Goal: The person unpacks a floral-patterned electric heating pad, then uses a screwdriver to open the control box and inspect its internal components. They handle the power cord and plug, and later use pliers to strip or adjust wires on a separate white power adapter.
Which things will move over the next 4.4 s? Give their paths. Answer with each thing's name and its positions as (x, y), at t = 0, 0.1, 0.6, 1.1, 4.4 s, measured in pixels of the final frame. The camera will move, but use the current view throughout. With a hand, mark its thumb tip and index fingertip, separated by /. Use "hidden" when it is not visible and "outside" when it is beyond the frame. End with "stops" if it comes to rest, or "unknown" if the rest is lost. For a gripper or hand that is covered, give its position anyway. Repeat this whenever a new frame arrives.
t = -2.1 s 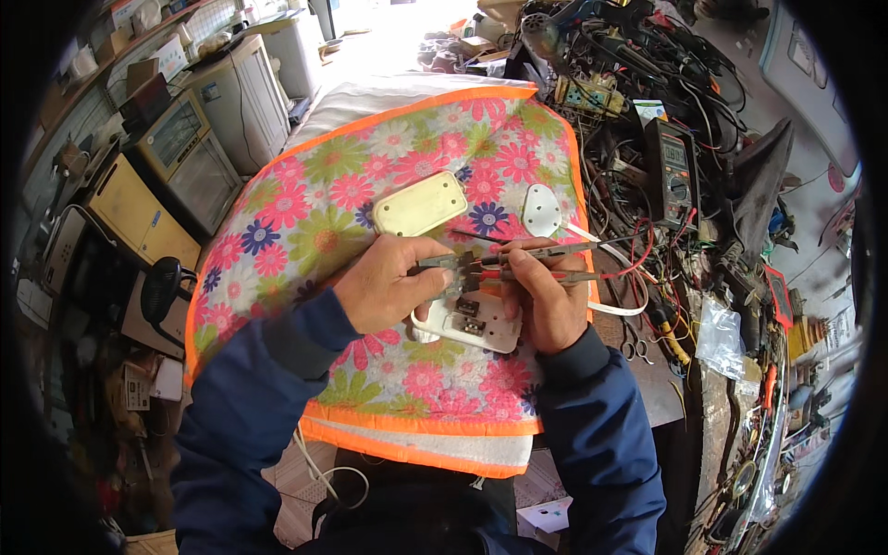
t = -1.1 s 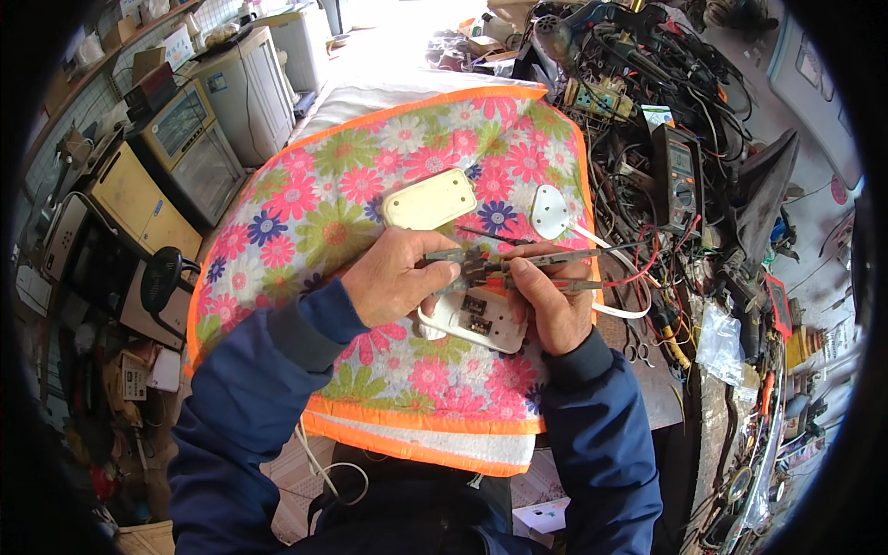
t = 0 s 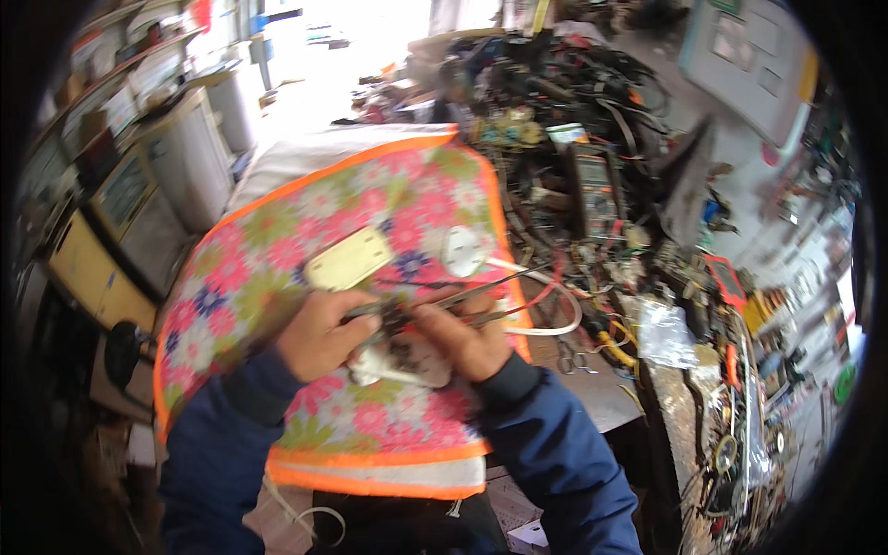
red and black multimeter probes: (475, 304) (501, 286) (638, 320) stops
left hand: (376, 321)/(383, 318) (377, 317)/(384, 312) (371, 315)/(388, 301) (349, 315)/(372, 303) (324, 256)/(319, 248)
right hand: (426, 309)/(415, 309) (463, 284)/(451, 297) (545, 264)/(539, 257) (438, 318)/(436, 296) (730, 544)/(731, 534)

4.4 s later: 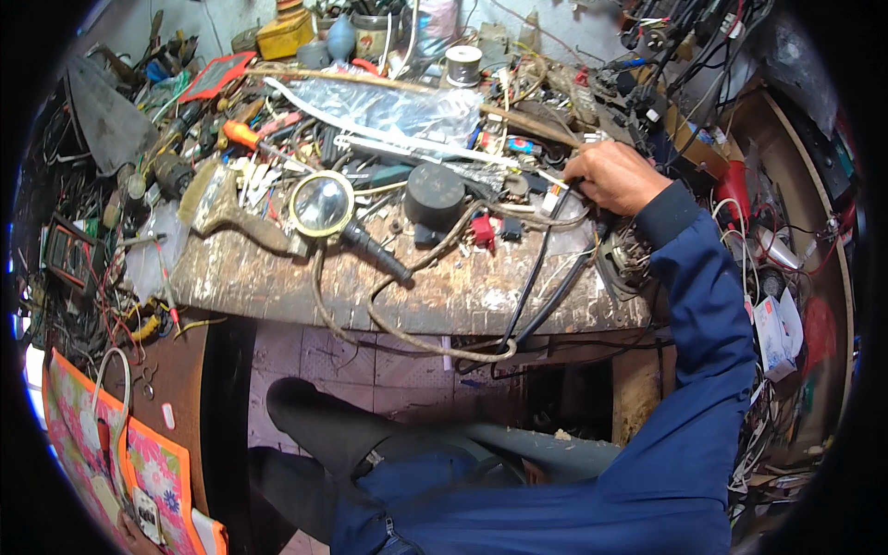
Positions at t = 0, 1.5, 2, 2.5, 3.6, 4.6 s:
thin black power cord with two-pin plug: (534, 272) (513, 266) (503, 269) (510, 294) (471, 277) (510, 303)
thick black cable: (561, 291) (561, 291) (561, 291) (561, 291) (547, 307) (721, 350)
right hand: (589, 185)/(571, 177) (486, 372)/(524, 365) (505, 436)/(512, 422) (540, 409)/(562, 395) (486, 410)/(464, 386) (819, 387)/(799, 384)

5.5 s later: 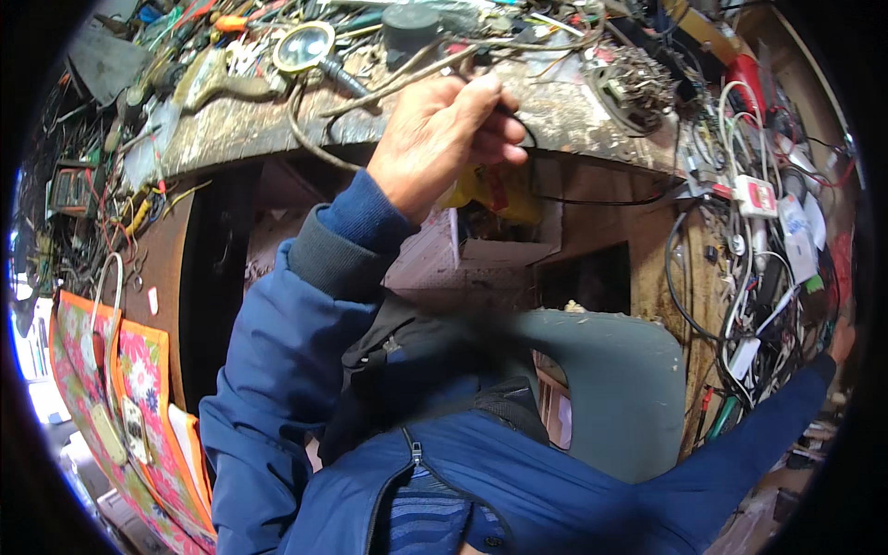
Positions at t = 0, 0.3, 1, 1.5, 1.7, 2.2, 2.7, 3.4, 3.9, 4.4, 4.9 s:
white and pink controller with cord: (756, 197) (756, 197) (756, 197) (781, 150) (837, 132) (669, 33) (496, 146) (258, 108) (172, 96) (115, 136) (236, 120)
thin black power cord with two-pin plug: (522, 128) (517, 126) (520, 146) (510, 149) (511, 148) (469, 120) (483, 71) (492, 89) stops
left hand: (512, 80)/(524, 111) (501, 86)/(515, 115) (478, 116)/(490, 143) (479, 118)/(495, 140) (480, 119)/(496, 139) (490, 168)/(491, 153) (446, 152)/(472, 145) (179, 166)/(203, 121) (123, 173)/(139, 128) (97, 208)/(104, 162) (160, 181)/(178, 142)

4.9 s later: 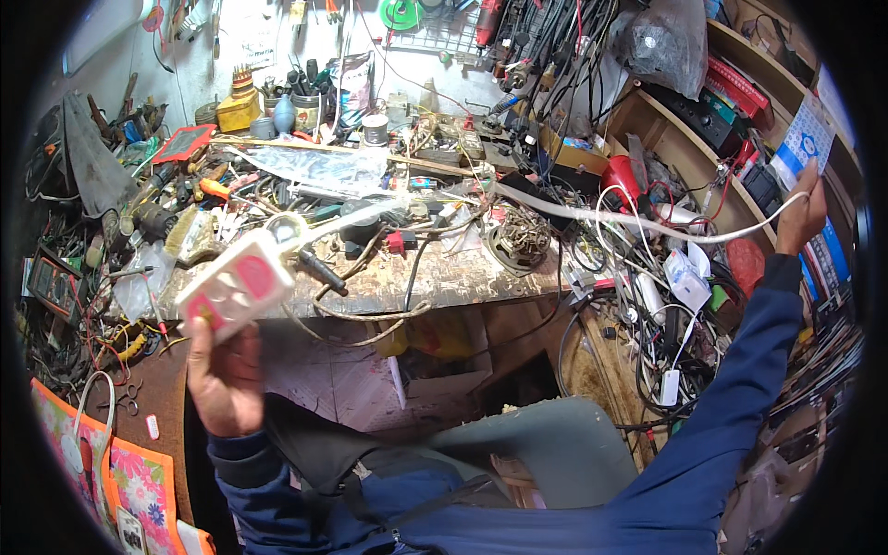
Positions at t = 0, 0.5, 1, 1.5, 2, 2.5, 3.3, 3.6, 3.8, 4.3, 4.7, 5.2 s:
white and pink controller with cord: (236, 289) (323, 364) (518, 392) (454, 383) (457, 447) (453, 455) (444, 453) (444, 451) (440, 421) (438, 399) stops
thin black power cord with two-pin plug: (413, 275) (413, 275) (413, 275) (413, 275) (405, 272) (409, 282) (555, 257) (585, 227) (589, 236) (479, 234) (416, 305) (406, 333)
left hand: (182, 326)/(192, 297) (246, 343)/(271, 320) (509, 363)/(518, 351) (467, 398)/(454, 375) (466, 461)/(458, 436) (461, 468)/(451, 451) (451, 466)/(447, 446) (450, 464)/(449, 441) (446, 436)/(442, 414) (443, 413)/(434, 391) (444, 410)/(430, 389) (443, 408)/(437, 386)
right hand: (800, 160)/(792, 163) (752, 72)/(747, 78) (530, 295)/(533, 283) (541, 258)/(545, 253) (446, 212)/(440, 212) (430, 233)/(431, 231) (646, 109)/(644, 104) (714, 96)/(713, 93) (698, 114)/(697, 109) (560, 158)/(558, 151) (431, 331)/(427, 320) (415, 369)/(406, 348)

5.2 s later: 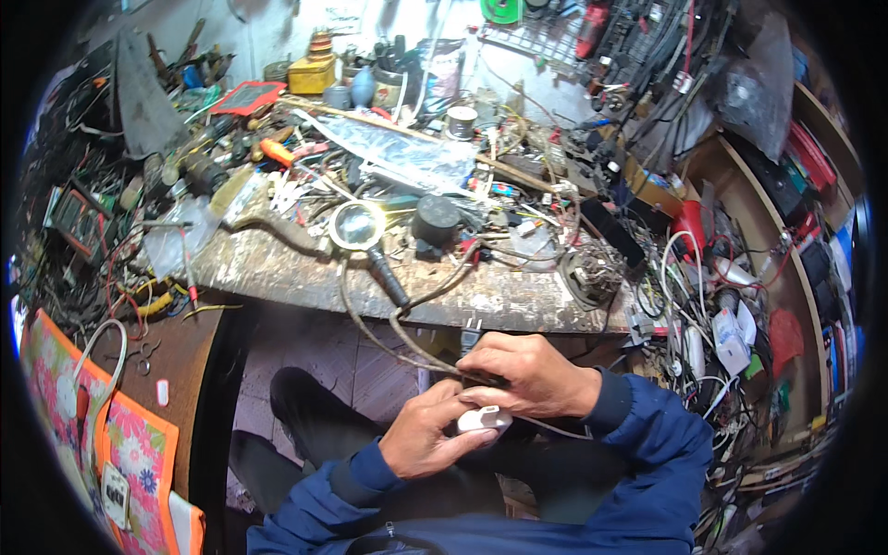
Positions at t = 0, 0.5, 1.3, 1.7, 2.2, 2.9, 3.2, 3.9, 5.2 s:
white and pink controller with cord: (483, 420) (475, 430) (477, 457) (481, 456) (479, 445) (467, 452) (482, 402) (491, 361) (452, 467)
thin black power cord with two-pin plug: (472, 354) (449, 374) (448, 401) (461, 403) (455, 386) (716, 273) (585, 241) (562, 259) (551, 291)
beige braided cord: (405, 336) (418, 338) (436, 236) (377, 268) (379, 283) stops
left hand: (488, 434)/(487, 411) (483, 442)/(479, 419) (482, 469)/(478, 444) (483, 470)/(484, 445) (483, 460)/(478, 437) (470, 470)/(474, 442) (484, 421)/(488, 390) (500, 377)/(496, 348) (455, 475)/(459, 453)
right hand: (471, 391)/(466, 368) (551, 257)/(545, 243) (601, 76)/(603, 75) outside (496, 376)/(478, 353) (706, 131)/(703, 123) (587, 131)/(581, 127) (562, 143)/(557, 141) (603, 415)/(609, 389)

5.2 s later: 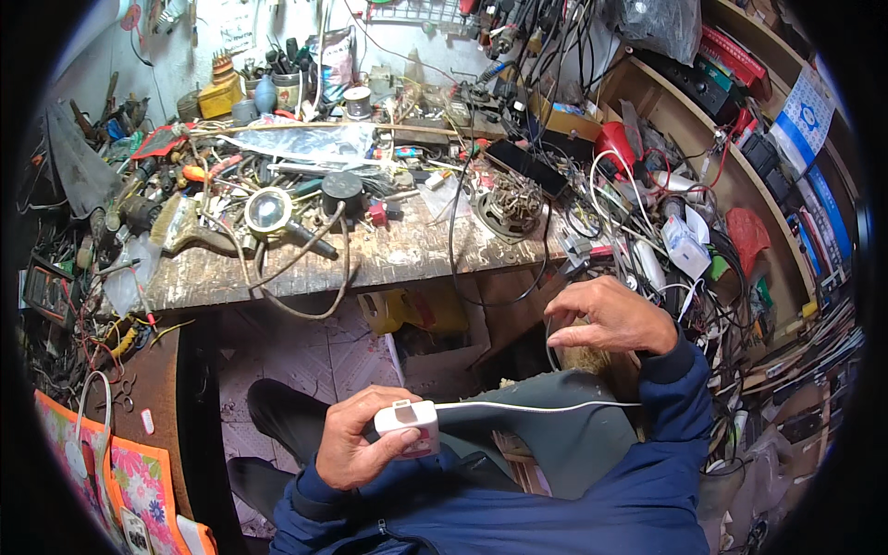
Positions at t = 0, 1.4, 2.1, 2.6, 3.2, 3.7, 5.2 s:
white and pink controller with cord: (409, 425) (377, 398) (463, 435) (333, 400) (406, 421) (228, 368) (260, 510)
left hand: (414, 432)/(413, 409) (358, 379)/(363, 352) (468, 427)/(474, 398) (300, 390)/(308, 336) (405, 404)/(407, 381) (164, 340)/(190, 310) (240, 499)/(245, 479)
right hand: (553, 341)/(555, 316) (630, 329)/(632, 318) (785, 201)/(770, 222) (730, 256)/(733, 263) (818, 233)/(799, 230) (718, 273)/(722, 276) (321, 151)/(340, 160)

